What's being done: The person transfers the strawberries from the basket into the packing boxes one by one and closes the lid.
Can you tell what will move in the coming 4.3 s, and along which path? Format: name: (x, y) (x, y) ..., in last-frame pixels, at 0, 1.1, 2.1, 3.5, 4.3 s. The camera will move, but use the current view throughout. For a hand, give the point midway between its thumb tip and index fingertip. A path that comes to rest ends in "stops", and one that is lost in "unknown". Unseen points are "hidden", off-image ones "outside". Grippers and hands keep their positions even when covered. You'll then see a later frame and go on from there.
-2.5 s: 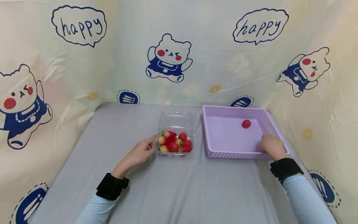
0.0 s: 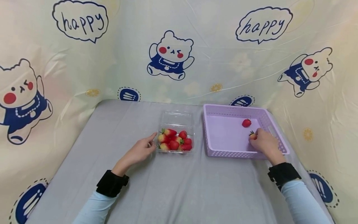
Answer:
red strawberry with pale top: (253, 136) (242, 132) (231, 131) (216, 126) (201, 128)
right hand: (248, 140) (235, 133) (225, 131) (210, 126) (194, 129)

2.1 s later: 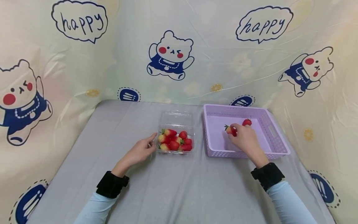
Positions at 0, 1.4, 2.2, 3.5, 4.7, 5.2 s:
red strawberry with pale top: (231, 131) (216, 126) (201, 128) (180, 137) (174, 138) (174, 137)
right hand: (225, 131) (210, 126) (194, 130) (174, 139) stops

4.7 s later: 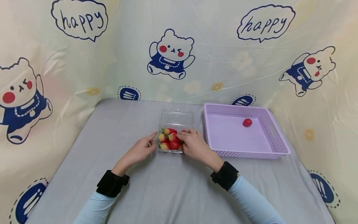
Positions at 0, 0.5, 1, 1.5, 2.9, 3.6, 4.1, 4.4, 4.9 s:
right hand: (175, 140) (175, 139) (184, 131) (197, 122) (236, 119) (241, 123) (241, 123) (241, 122) (241, 128)

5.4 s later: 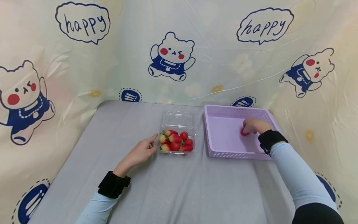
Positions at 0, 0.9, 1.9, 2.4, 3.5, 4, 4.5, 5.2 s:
small red strawberry: (244, 131) (243, 133) (236, 131) (228, 129) (215, 126) (203, 132) (192, 137) (187, 142)
right hand: (238, 133) (238, 133) (230, 131) (223, 129) (209, 125) (196, 131) (185, 137) (180, 140)

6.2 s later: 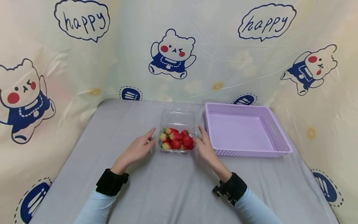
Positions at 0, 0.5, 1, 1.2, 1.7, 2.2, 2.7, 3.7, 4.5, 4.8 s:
left hand: (150, 134) (152, 122) (156, 124) (156, 123) (155, 123) (153, 122) (150, 124) (149, 139) stops
right hand: (191, 131) (193, 125) (193, 124) (193, 124) (194, 123) (194, 121) (193, 125) (192, 146) stops

